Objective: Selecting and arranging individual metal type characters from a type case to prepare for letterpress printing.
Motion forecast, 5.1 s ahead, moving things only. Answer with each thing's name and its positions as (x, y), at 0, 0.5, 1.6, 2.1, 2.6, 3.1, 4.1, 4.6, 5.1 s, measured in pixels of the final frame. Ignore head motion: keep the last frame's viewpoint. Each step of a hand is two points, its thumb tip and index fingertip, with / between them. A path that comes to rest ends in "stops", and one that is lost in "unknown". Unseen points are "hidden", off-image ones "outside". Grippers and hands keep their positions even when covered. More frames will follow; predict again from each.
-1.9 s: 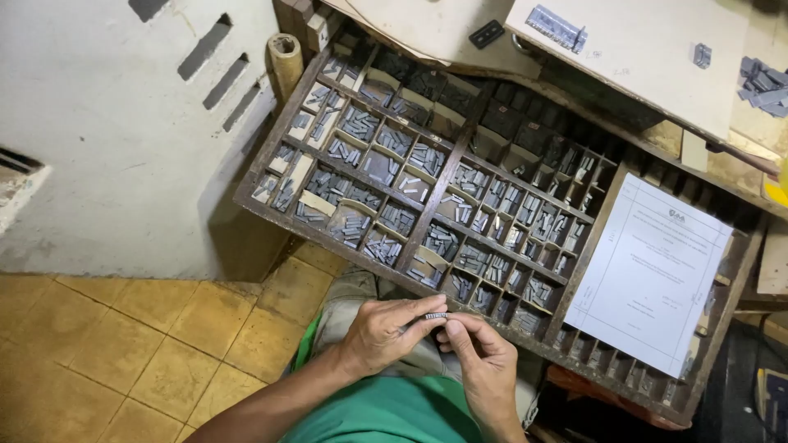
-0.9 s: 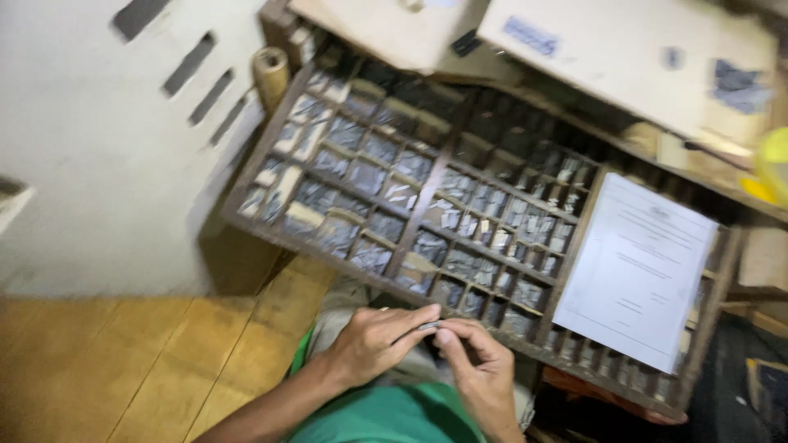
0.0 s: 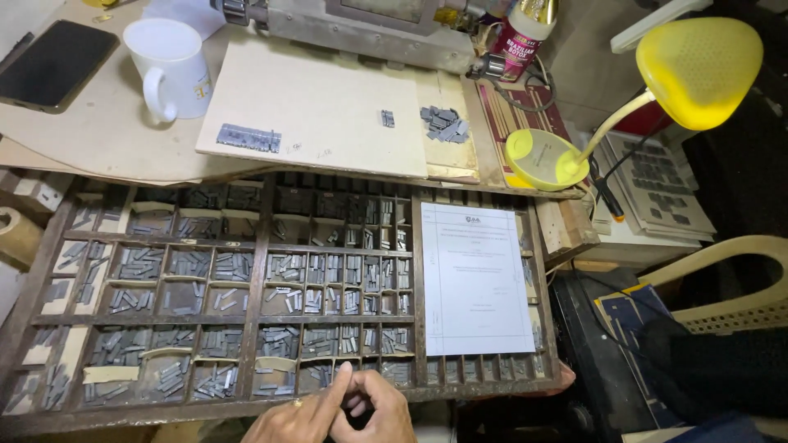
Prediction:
short row of metal type: (331, 395) (349, 376) (366, 139) (362, 141) (362, 141) (362, 141) (362, 141) (362, 141) (340, 140)
thin metal spacer: hidden hidden hidden hidden hidden (469, 119) (280, 137) (286, 139) (286, 139)
left hand: (335, 414)/(344, 369) (302, 375)/(298, 348) (246, 350)/(237, 326) (264, 334)/(257, 316) (261, 340)/(252, 319) (258, 342)/(251, 323) (246, 354)/(235, 333) stops
right hand: (334, 405)/(341, 400) (344, 387)/(354, 377) (357, 144)/(376, 139) (466, 119)/(464, 109) (461, 122)/(461, 121) (469, 117)/(466, 112) (261, 133)/(268, 140) (346, 117)/(348, 134) (310, 137)/(313, 145)

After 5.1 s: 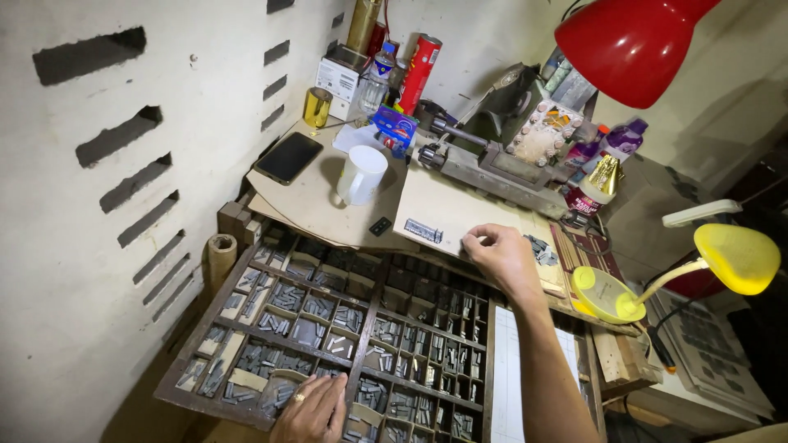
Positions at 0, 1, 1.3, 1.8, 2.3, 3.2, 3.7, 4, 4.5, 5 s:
short row of metal type: (476, 246) (449, 238) stops
thin metal spacer: hidden hidden (549, 257) (504, 258) (460, 245) hidden hidden hidden hidden hidden
left hand: (344, 395)/(345, 375) (340, 395)/(341, 376) (342, 398)/(343, 379) (346, 394)/(348, 374) (409, 262)/(408, 230) (408, 261)/(415, 227) (409, 261)/(414, 225) (411, 234)/(426, 200) (416, 233)/(423, 229) (428, 239)/(432, 231)
right hand: (463, 240)/(459, 245) (442, 241)/(446, 224) (549, 258)/(544, 267) (503, 256)/(501, 253) (457, 244)/(456, 244) (440, 246)/(442, 235) (452, 235)/(443, 226) (459, 256)/(453, 217) (452, 254)/(446, 223) (440, 245)/(439, 242)

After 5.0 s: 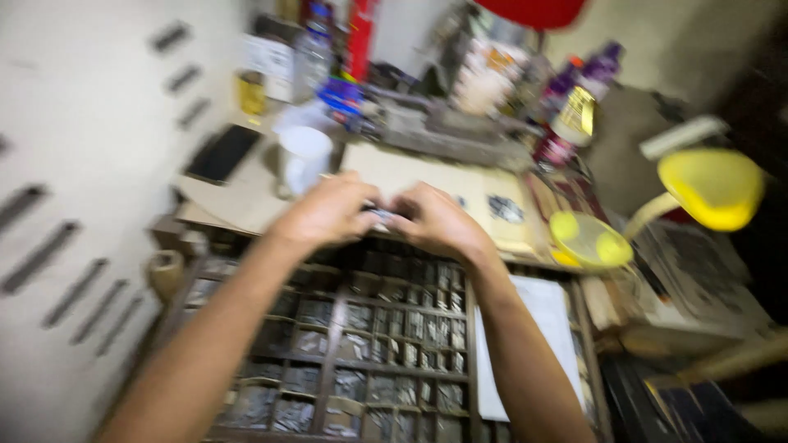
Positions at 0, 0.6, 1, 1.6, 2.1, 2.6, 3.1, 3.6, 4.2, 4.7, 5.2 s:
small bunch of metal type: hidden hidden hidden hidden hidden hidden hidden (291, 315) (384, 405) outside outside
left hand: (375, 218)/(380, 208) (367, 239)/(369, 179) (245, 368)/(235, 341) (245, 365)/(240, 351) (244, 381)/(248, 363) (256, 402)/(261, 380) (258, 397)/(265, 381) (252, 405)/(261, 387) (382, 420)/(374, 398) outside outside
right hand: (386, 223)/(387, 219) (397, 227)/(398, 191) (472, 397)/(466, 393) (464, 422)/(457, 418) (454, 399)/(452, 393) (276, 282)/(281, 292) (262, 273)/(259, 270) (287, 314)/(293, 315) (398, 403)/(394, 389) outside/(379, 432) (347, 415)/(353, 425)

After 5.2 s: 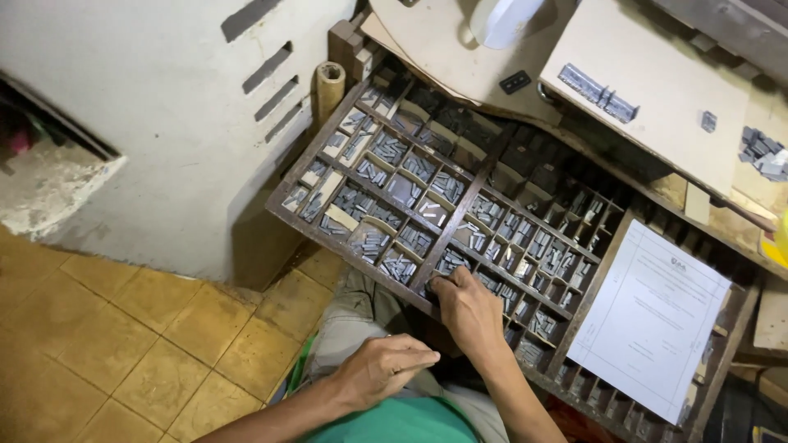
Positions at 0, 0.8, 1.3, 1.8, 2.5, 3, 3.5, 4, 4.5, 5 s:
small bunch of metal type: (436, 358) (428, 322) (463, 323) (452, 333) (441, 330) (433, 315) (405, 229) (406, 228) (409, 229) (379, 237)
single metal type piece: hidden (472, 302) (494, 324) (457, 333) hidden hidden hidden hidden hidden hidden
left hand: (426, 366)/(441, 356) (424, 334)/(434, 320) (459, 336)/(465, 311) (444, 341)/(455, 318) (432, 340)/(443, 321) (415, 324)/(434, 311) (401, 236)/(406, 223) (405, 239)/(406, 227) (408, 239)/(408, 224) (376, 257)/(381, 238)
right hand: (443, 283)/(444, 294) (478, 311)/(476, 303) (504, 330)/(500, 319) (461, 340)/(452, 327) (451, 282)/(462, 287) (465, 311)/(468, 301) (429, 325)/(452, 294) (430, 330)/(453, 295) (459, 301)/(466, 283) (398, 112)/(398, 108)

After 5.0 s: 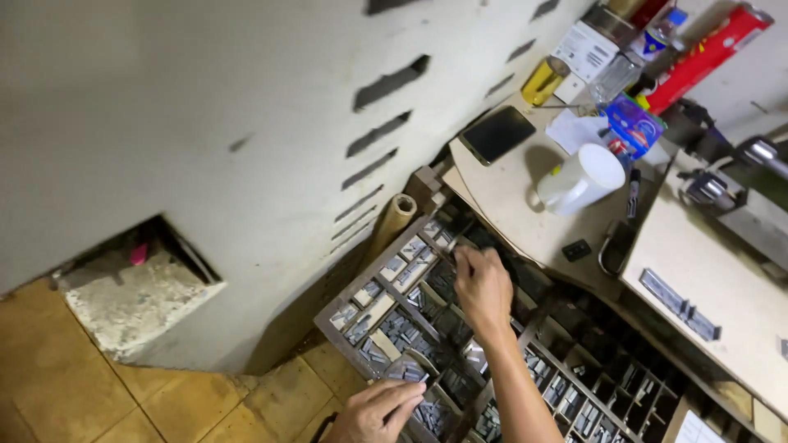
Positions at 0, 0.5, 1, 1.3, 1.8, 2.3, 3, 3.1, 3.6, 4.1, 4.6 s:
small bunch of metal type: (422, 383) (415, 379) (423, 379) (460, 410) outside (469, 372) (469, 371) (470, 372) (479, 383) outside outside
single metal type piece: hidden hidden (469, 370) (496, 415) outside hidden hidden hidden hidden hidden hidden
single metal type piece: hidden hidden hidden hidden hidden hidden hidden hidden (579, 399) outside outside
left hand: (416, 404)/(425, 384) (411, 390)/(416, 368) (422, 388)/(427, 379) (454, 423)/(462, 403) outside (460, 375)/(471, 370) (465, 377)/(472, 367) (464, 373)/(471, 366) (474, 383)/(482, 383) outside outside
right hand: (461, 255)/(458, 249) (462, 235)/(456, 236) (481, 374)/(470, 366) (503, 426)/(498, 402) outside (538, 330)/(534, 320) (547, 337)/(535, 329) (550, 343)/(538, 337) (580, 412)/(572, 393) outside outside

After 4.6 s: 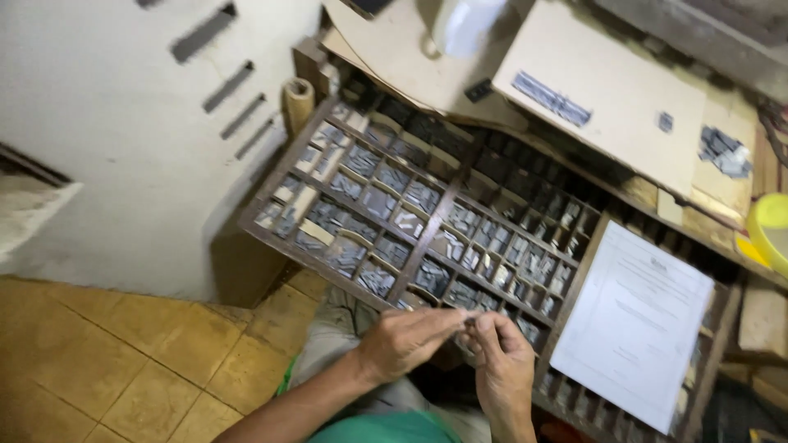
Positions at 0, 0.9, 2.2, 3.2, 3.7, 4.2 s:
small bunch of metal type: (469, 320) (403, 279) (383, 264) (380, 267) (401, 270) (374, 247)
single metal type piece: hidden hidden hidden (430, 254) (425, 261) (402, 216)
left hand: (454, 330)/(462, 312) (392, 292)/(401, 279) (381, 272)/(384, 257) (380, 273)/(378, 256) (403, 279)/(399, 262) (368, 255)/(376, 244)
right hand: (484, 318)/(473, 322) (405, 204)/(399, 218) (372, 202)/(375, 191) (433, 257)/(438, 250) (430, 269)/(434, 257) (401, 226)/(403, 222)

